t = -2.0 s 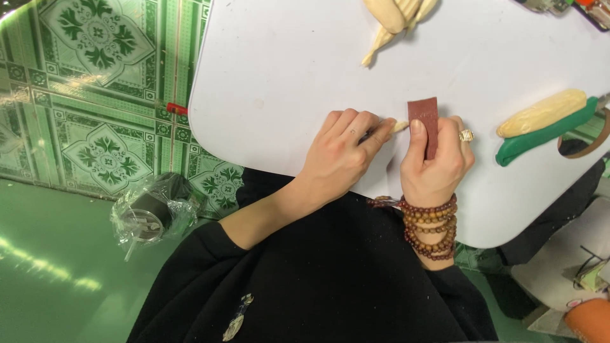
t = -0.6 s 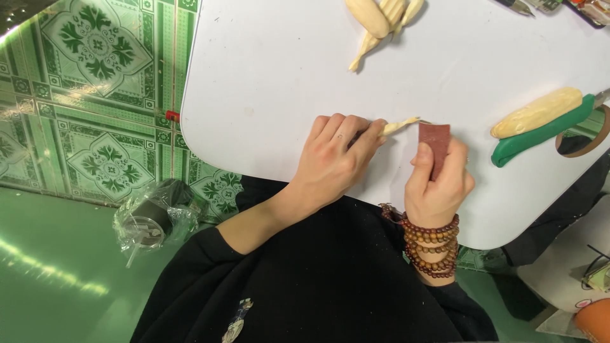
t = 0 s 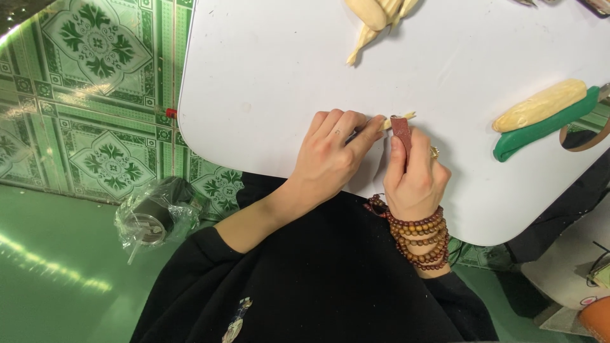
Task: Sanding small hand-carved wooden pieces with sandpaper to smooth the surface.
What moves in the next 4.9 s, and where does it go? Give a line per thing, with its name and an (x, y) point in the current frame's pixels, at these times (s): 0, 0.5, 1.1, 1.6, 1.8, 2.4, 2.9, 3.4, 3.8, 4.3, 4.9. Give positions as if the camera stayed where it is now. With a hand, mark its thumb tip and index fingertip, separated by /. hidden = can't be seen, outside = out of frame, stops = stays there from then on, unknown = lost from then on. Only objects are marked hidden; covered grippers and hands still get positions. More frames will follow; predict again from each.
reddish-brown sandpaper piece: (401, 134) (394, 135) (401, 130) (427, 145) (431, 151) (408, 136) (436, 148) (434, 157) (414, 180) (417, 151) (401, 133)
small slender carved wooden piece: (390, 123) (385, 121) (385, 124) (384, 134) (385, 132) (375, 138) (388, 129) (380, 127) stops
left hand: (376, 128)/(380, 118) (374, 128)/(378, 119) (376, 126)/(378, 116) (373, 127)/(376, 125) (376, 137)/(378, 115) (362, 121)/(376, 118) (377, 122)/(380, 114) (410, 184)/(396, 134) (397, 181)/(402, 166) (383, 166)/(378, 123) (382, 126)/(371, 121)
right hand: (396, 138)/(404, 126) (388, 136)/(394, 128) (397, 129)/(401, 122) (419, 142)/(432, 133) (414, 173)/(440, 127) (393, 137)/(427, 138) (439, 142)/(444, 138) (447, 158)/(458, 146) (419, 192)/(481, 187) (422, 157)/(403, 140) (408, 134)/(384, 121)

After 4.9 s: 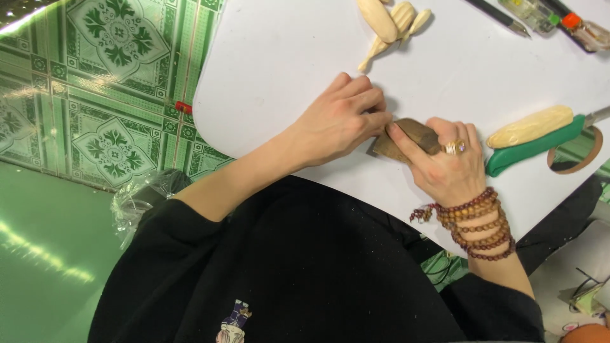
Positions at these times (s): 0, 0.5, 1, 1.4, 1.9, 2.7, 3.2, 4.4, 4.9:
reddish-brown sandpaper piece: (405, 140) (419, 143) (408, 140) (415, 145) (409, 142) (426, 153) (431, 154) (401, 151) (395, 151)
left hand: (388, 130)/(378, 125) (392, 125)/(383, 120) (395, 124)/(382, 121) (395, 124)/(383, 121) (396, 125)/(382, 123) (394, 128)/(385, 126) (379, 132)/(377, 120) (380, 118)/(377, 127) (376, 117)/(376, 126)
right hand: (411, 141)/(390, 127) (422, 147)/(401, 131) (413, 145)/(393, 127) (417, 149)/(401, 132) (412, 146)/(396, 129) (415, 157)/(412, 137) (419, 161)/(412, 144) (413, 147)/(391, 135) (407, 149)/(386, 135)

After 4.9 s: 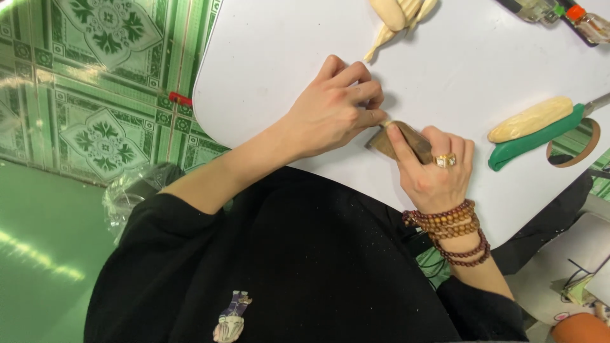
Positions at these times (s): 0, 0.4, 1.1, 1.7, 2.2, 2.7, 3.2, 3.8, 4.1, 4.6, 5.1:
reddish-brown sandpaper piece: (399, 142) (399, 137) (398, 137) (399, 138) (409, 147) (432, 149) (425, 118) (455, 116) (444, 115) (428, 114) (426, 113)
small slender carved wooden piece: (383, 122) hidden hidden hidden (387, 124) (393, 129) (408, 128) (472, 134) (462, 120) (428, 120) (428, 107)
left hand: (380, 107)/(378, 117) (380, 106)/(377, 117) (385, 109)/(379, 114) (382, 106)/(377, 115) (374, 108)/(376, 116) (383, 112)/(381, 115) (384, 116)/(383, 118) (455, 172)/(460, 149) (442, 123)/(442, 89) (420, 134)/(429, 82) (416, 136)/(428, 83)
right hand: (409, 141)/(389, 126) (410, 137)/(389, 121) (414, 135)/(389, 120) (409, 138)/(391, 123) (406, 147)/(398, 130) (427, 149)/(416, 134) (433, 115)/(443, 99) (477, 141)/(478, 125) (459, 125)/(467, 112) (433, 125)/(435, 120) (429, 112)/(432, 118)

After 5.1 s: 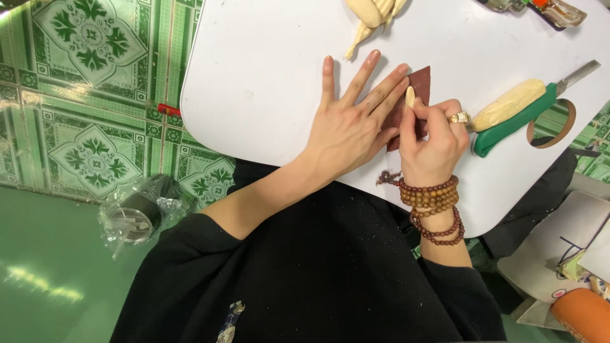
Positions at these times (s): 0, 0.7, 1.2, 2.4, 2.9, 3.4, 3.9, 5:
small slender carved wooden piece: (410, 99) (408, 104) (407, 127) (417, 94) (418, 99) (411, 120) stops
right hand: (411, 104)/(414, 109) (409, 110)/(413, 116) (407, 134)/(409, 140) (418, 98)/(417, 109) (422, 106)/(420, 114) (409, 127)/(413, 115) (410, 127)/(412, 117) (409, 133)/(410, 119)

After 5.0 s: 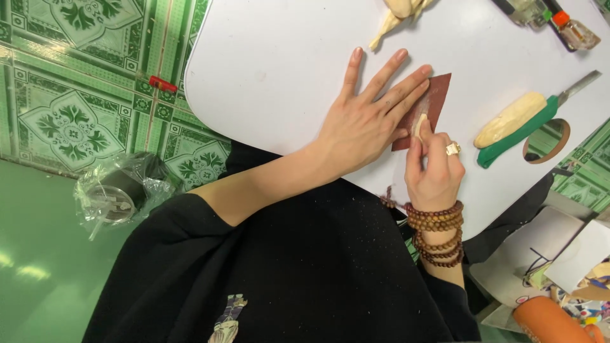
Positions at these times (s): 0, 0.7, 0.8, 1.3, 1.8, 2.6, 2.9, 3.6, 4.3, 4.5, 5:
small slender carved wooden piece: (420, 126) (423, 138) (429, 137) (432, 133) (431, 127) (429, 126) (430, 124) (431, 115) (435, 107) (427, 122) (431, 110)
left hand: (410, 122)/(430, 79) (411, 132)/(431, 80) (410, 132)/(431, 79) (410, 131)/(432, 79) (413, 130)/(433, 78) (414, 142)/(433, 79) stops
right hand: (420, 137)/(422, 123) (417, 146)/(426, 137) (429, 147)/(437, 134) (427, 140)/(438, 134) (427, 138)/(429, 132) (421, 134)/(428, 130) (423, 132)/(433, 127) (427, 125)/(435, 117) (431, 120)/(439, 106) (423, 133)/(429, 123) (427, 121)/(432, 113)

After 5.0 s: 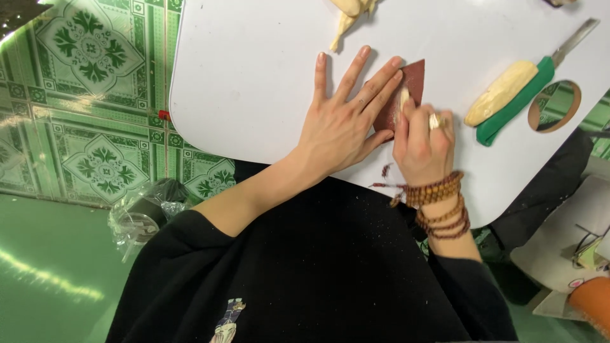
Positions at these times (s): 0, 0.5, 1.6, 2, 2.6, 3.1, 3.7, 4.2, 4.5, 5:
reddish-brown sandpaper piece: (398, 97) (409, 102) (413, 104) (408, 105) (399, 104) (395, 105) (399, 108) (402, 108) (411, 114) (432, 113)
small slender carved wooden piece: (404, 100) (409, 90) (411, 90) (412, 85) (406, 108) (408, 86) (403, 118) (408, 87) (409, 119) (468, 142)
left hand: (398, 133)/(401, 70) (401, 134)/(405, 71) (403, 132)/(405, 70) (401, 134)/(405, 71) (394, 135)/(402, 73) (397, 133)/(403, 71) (393, 136)/(402, 72) (399, 139)/(403, 69) (392, 138)/(405, 74) (399, 160)/(408, 80)
right hand: (401, 112)/(408, 102) (408, 100)/(412, 90) (410, 100)/(414, 89) (412, 97)/(413, 92) (405, 120)/(411, 108) (408, 98)/(411, 91) (401, 128)/(405, 119) (406, 99)/(408, 85) (407, 129)/(410, 127) (477, 145)/(477, 135)

